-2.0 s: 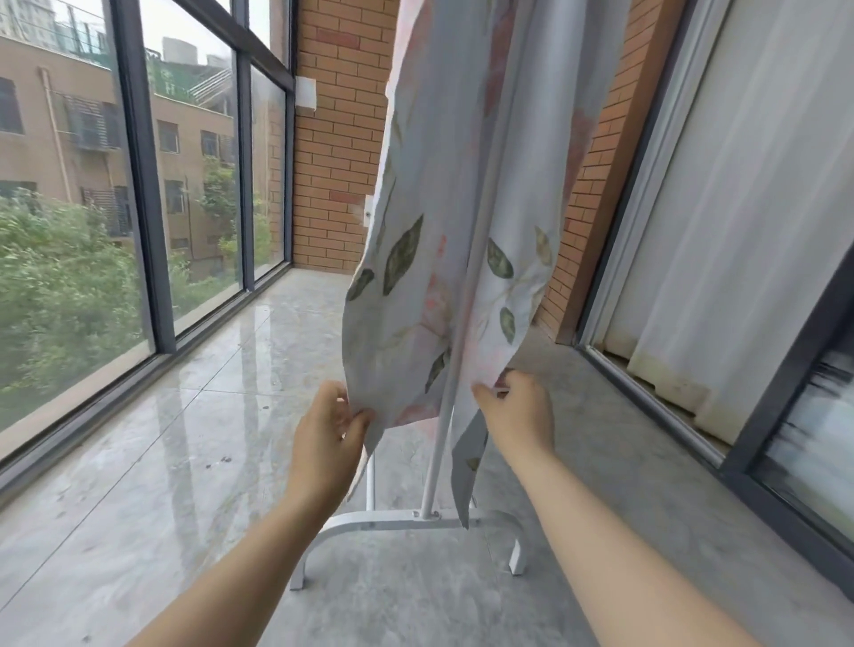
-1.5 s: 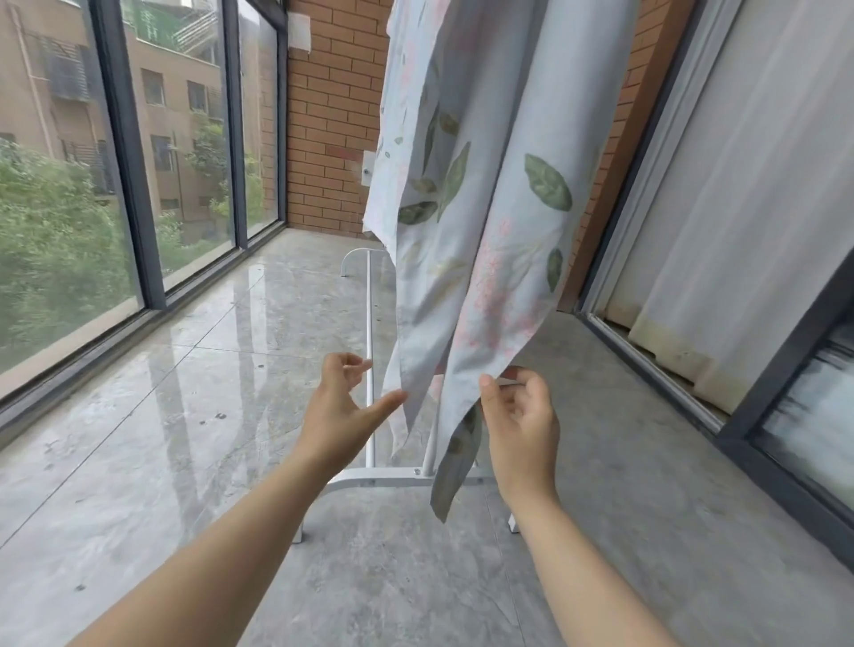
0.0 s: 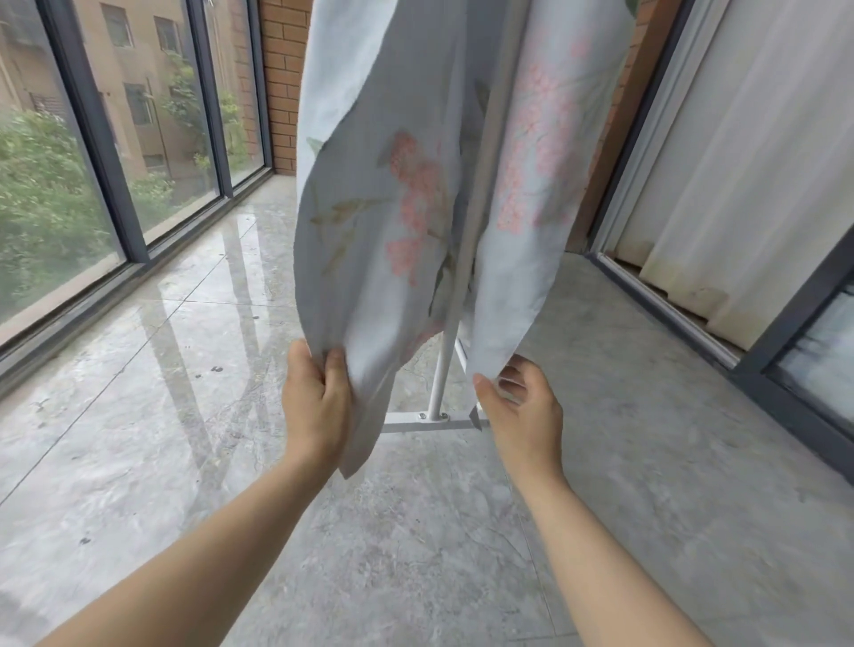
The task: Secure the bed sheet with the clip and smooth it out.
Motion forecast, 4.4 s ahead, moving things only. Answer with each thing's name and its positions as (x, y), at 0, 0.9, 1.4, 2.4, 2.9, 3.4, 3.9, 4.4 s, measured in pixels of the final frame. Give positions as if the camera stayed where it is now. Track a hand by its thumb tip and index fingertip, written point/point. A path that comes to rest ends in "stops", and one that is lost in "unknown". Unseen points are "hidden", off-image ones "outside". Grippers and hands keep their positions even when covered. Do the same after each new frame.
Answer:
floral bed sheet: (447, 187) (444, 223) (454, 221) (457, 213) (463, 203) (466, 205) (463, 231) outside
left hand: (336, 345)/(331, 360) (395, 456)/(392, 469) (391, 477)/(388, 491) (404, 497)/(396, 518) (405, 508)/(392, 528) (402, 484)/(396, 505) (414, 473)/(419, 475) (372, 416)/(366, 405)
right hand: (477, 377)/(496, 359) (447, 458)/(460, 485) (450, 484)/(469, 512) (434, 502)/(446, 530) (448, 510)/(459, 537) (445, 485)/(457, 515) (442, 478)/(445, 501) (486, 454)/(488, 467)

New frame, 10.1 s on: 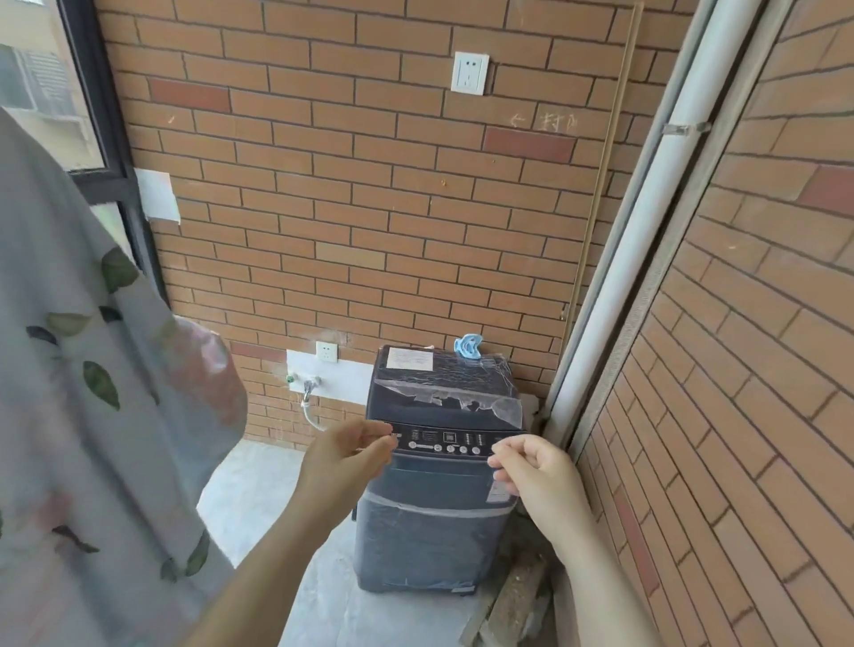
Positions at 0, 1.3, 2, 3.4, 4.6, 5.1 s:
large light blue plastic clip: (467, 347) (467, 347) (463, 343) (480, 385) (391, 354) (300, 475)
left hand: (394, 436)/(394, 432) (417, 317)/(418, 315) (422, 324)/(422, 324) (412, 340)/(415, 339) (356, 370)/(353, 372) (278, 570)/(279, 556)
right hand: (500, 446)/(491, 453) (466, 331)/(464, 333) (467, 334)/(467, 331) (481, 372)/(491, 383) (400, 320)/(390, 330) (287, 428)/(266, 432)

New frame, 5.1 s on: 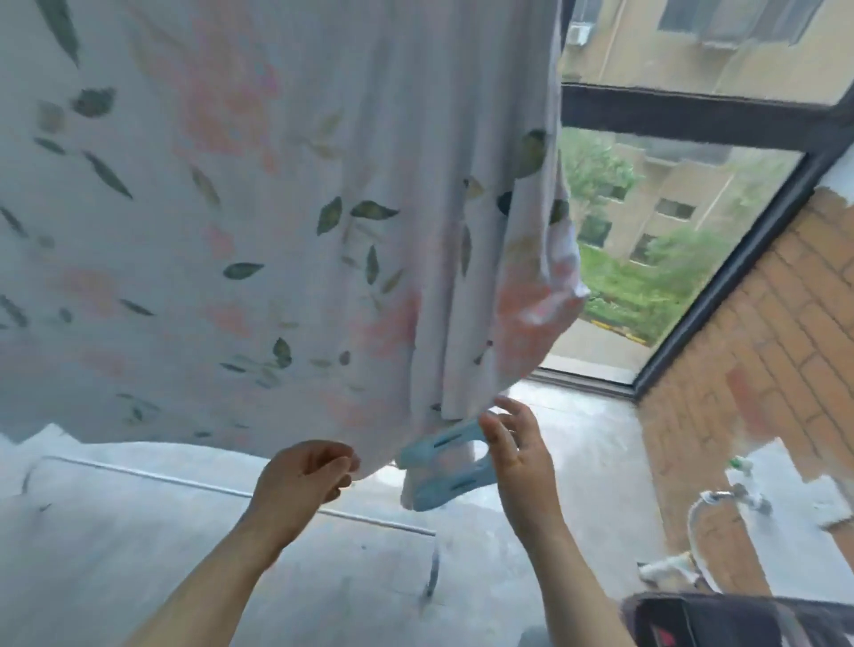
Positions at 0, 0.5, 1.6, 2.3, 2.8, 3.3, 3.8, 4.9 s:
large light blue plastic clip: (451, 463) outside outside outside outside outside outside outside
left hand: (338, 463)/(348, 459) outside outside outside outside outside outside outside
right hand: (471, 414)/(478, 399) outside/(15, 405) outside outside outside outside outside outside

